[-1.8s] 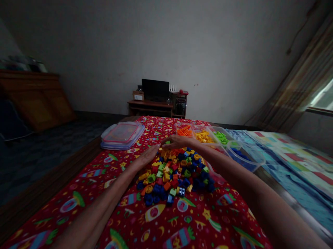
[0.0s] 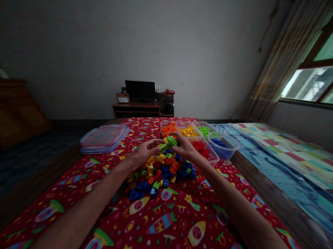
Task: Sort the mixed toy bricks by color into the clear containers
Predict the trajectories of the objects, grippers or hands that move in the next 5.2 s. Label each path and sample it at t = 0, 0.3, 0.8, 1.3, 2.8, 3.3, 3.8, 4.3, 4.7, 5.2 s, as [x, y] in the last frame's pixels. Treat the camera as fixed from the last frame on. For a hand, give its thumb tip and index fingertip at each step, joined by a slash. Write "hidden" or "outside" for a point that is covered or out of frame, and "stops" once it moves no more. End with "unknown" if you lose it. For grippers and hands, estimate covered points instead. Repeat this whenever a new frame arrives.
bunch of green bricks: [170, 142] [172, 141] [200, 123] [209, 117] hidden hidden hidden hidden hidden hidden
yellow bricks: hidden hidden hidden hidden [150, 156] [155, 154] [161, 150] [174, 139] [179, 129] hidden
left hand: [163, 148]/[165, 142] [161, 144]/[161, 146] [161, 152]/[164, 154] [161, 152]/[165, 156] [138, 183]/[134, 157] [153, 158]/[153, 154] [160, 151]/[151, 159] [158, 155]/[158, 155] [151, 159]/[156, 155] [152, 159]/[156, 157]
right hand: [171, 148]/[168, 138] [173, 145]/[174, 148] [200, 127]/[200, 129] [206, 120]/[208, 124] [160, 159]/[157, 160] [166, 153]/[160, 155] [164, 153]/[155, 143] [175, 141]/[170, 141] [177, 131]/[176, 126] [161, 166]/[158, 162]

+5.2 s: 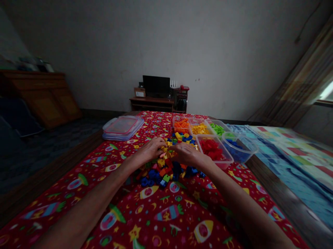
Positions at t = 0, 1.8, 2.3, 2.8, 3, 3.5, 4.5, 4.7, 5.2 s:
yellow bricks: [168, 147] [198, 120] hidden hidden hidden hidden hidden hidden hidden
left hand: [163, 151]/[167, 150] [161, 138]/[164, 136] [154, 144]/[156, 143] [158, 148]/[157, 148] [160, 142]/[157, 142] [166, 149]/[163, 150] [158, 152]/[157, 154] [152, 146]/[152, 148] [148, 141]/[151, 140]
right hand: [172, 159]/[169, 154] [196, 122]/[197, 123] [169, 143]/[164, 140] [172, 147]/[166, 144] [169, 142]/[166, 142] [173, 145]/[171, 143] [169, 150]/[168, 147] [160, 163]/[158, 159] [169, 150]/[166, 145]

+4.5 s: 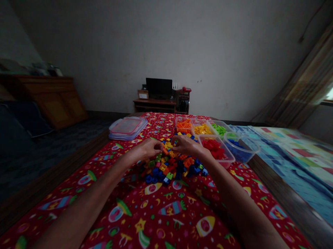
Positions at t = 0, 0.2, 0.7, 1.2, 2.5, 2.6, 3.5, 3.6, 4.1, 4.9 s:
left hand: [161, 151]/[161, 153] [156, 145]/[156, 147] [151, 140]/[155, 140] [148, 140]/[151, 137] [172, 151]/[174, 141] [178, 159]/[180, 145] [173, 150]/[175, 151] [171, 147]/[174, 148] [170, 153]/[170, 150] [162, 151]/[167, 144]
right hand: [172, 149]/[171, 146] [164, 161]/[161, 157] [172, 148]/[169, 144] [202, 120]/[203, 118] [187, 149]/[180, 143] [192, 147]/[183, 140] [188, 155]/[180, 150] [187, 154]/[180, 150] [185, 150]/[184, 148] [184, 145]/[183, 144]

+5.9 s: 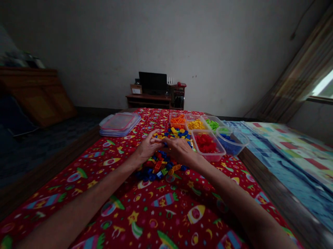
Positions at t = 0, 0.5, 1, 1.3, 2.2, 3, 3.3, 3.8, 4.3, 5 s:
pile of mixed toy bricks: [166, 158] [166, 158] [166, 158] [166, 158] [166, 158] [166, 158] [166, 158] [166, 158] [166, 158] [167, 151]
small blue brick: [163, 141] [216, 119] hidden hidden hidden hidden hidden hidden hidden hidden
left hand: [165, 143]/[160, 130] [162, 148]/[167, 146] [161, 151]/[165, 149] [157, 148]/[160, 146] [161, 150]/[165, 140] [163, 145]/[165, 142] [161, 146]/[163, 141] [157, 148]/[160, 140] [148, 142]/[148, 138] [138, 138]/[141, 136]
right hand: [162, 149]/[161, 145] [214, 122]/[211, 119] [197, 130]/[194, 132] [181, 150]/[176, 148] [180, 149]/[174, 147] [232, 126]/[227, 121] [199, 128]/[194, 127] [178, 148]/[172, 147] [223, 123]/[220, 121] [139, 199]/[131, 188]

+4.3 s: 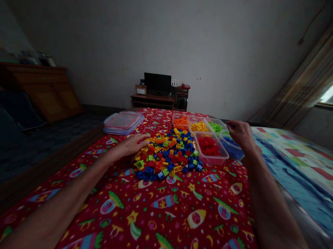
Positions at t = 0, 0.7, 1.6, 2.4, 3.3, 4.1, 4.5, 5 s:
orange bricks: hidden hidden hidden hidden hidden [185, 128] [183, 115] hidden
left hand: [150, 142]/[150, 138] [141, 137]/[144, 135] [160, 142]/[161, 141] [163, 146]/[163, 146] [164, 141]/[167, 135] [162, 132]/[165, 134] [151, 131]/[156, 132] [160, 144]/[161, 141]
right hand: [227, 125]/[224, 124] [139, 198]/[132, 187] [185, 140]/[182, 142] [182, 150]/[176, 149] [182, 143]/[180, 145] [185, 131]/[183, 130] [183, 113]/[182, 113] [176, 141]/[170, 140]

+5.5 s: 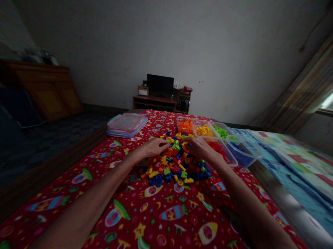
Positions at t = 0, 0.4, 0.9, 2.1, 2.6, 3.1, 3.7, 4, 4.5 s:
small green bricks: [176, 145] [177, 147] [172, 142] [220, 119] hidden hidden hidden hidden hidden
left hand: [168, 147]/[168, 150] [173, 147]/[178, 146] [171, 148]/[173, 143] [169, 137]/[170, 133] [165, 139]/[170, 136] [161, 142]/[161, 136] [168, 147]/[171, 145] [164, 145]/[167, 144] [167, 154]/[169, 152]
right hand: [187, 145]/[183, 146] [179, 151]/[175, 146] [177, 145]/[172, 143] [218, 122]/[216, 121] [223, 120]/[221, 120] [192, 140]/[189, 143] [189, 154]/[182, 151] [183, 156]/[179, 150] [191, 152]/[180, 146]

